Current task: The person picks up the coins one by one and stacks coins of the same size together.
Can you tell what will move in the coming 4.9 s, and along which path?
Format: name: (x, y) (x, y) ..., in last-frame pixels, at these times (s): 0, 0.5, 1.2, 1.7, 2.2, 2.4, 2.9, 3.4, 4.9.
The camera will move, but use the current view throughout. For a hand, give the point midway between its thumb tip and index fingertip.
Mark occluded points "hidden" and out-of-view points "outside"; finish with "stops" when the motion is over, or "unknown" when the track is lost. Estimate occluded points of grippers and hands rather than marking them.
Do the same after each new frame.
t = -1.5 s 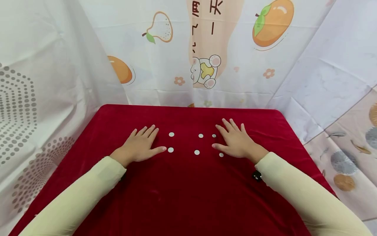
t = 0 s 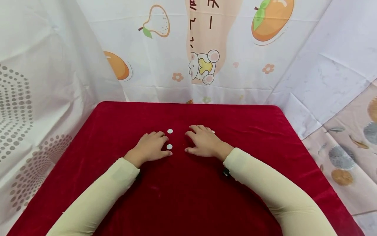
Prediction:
large white coin: (170, 147) (170, 147) (170, 147) (171, 148) (172, 148) (172, 148) (173, 148) (175, 149) (185, 155)
left hand: (167, 148) (165, 151) (165, 150) (167, 151) (167, 150) (168, 151) (169, 150) (172, 151) (181, 158)
right hand: (183, 143) (179, 146) (174, 149) (172, 149) (172, 149) (172, 149) (173, 149) (176, 150) (186, 157)

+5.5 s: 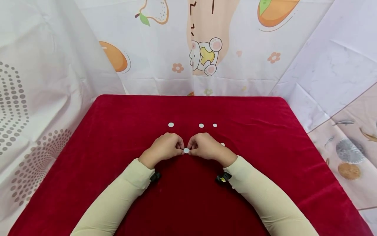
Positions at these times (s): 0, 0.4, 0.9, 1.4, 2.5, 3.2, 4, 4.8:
left hand: (181, 153) (181, 154) (181, 154) (180, 153) (175, 118) (163, 110) (159, 112) (152, 112)

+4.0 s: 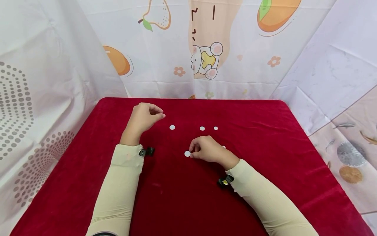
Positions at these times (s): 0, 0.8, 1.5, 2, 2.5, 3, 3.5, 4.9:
left hand: (161, 114) (153, 115) (164, 122) (168, 124) (170, 127) (171, 129) (172, 129) (169, 132)

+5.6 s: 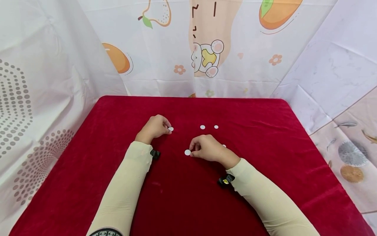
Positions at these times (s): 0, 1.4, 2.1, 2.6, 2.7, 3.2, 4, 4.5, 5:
large white coin: (171, 129) (176, 134) (183, 140) (185, 144) (185, 144) (187, 144) (187, 146) stops
left hand: (168, 131) (174, 137) (180, 143) (182, 146) (182, 147) (183, 147) (184, 148) (184, 150) (181, 150)

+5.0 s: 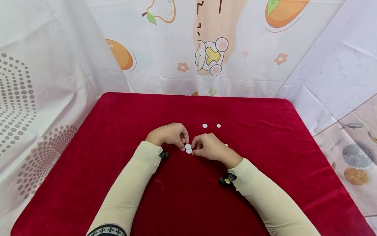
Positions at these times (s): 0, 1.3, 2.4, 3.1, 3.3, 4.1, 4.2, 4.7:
right hand: (191, 153) (191, 152) (190, 152) (191, 152) (192, 152) (198, 142) (198, 140) (201, 137)

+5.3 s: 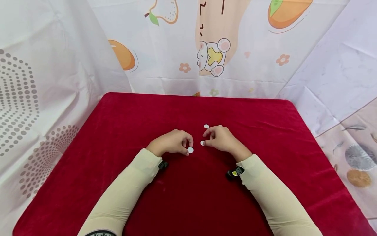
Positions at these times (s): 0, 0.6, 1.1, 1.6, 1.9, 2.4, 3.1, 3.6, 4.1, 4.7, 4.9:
medium white coin: (203, 143) (203, 142) (203, 143) (203, 142) (203, 143) (204, 145) (206, 150) stops
right hand: (202, 141) (203, 145) (203, 145) (203, 145) (203, 145) (203, 147) (206, 153) stops

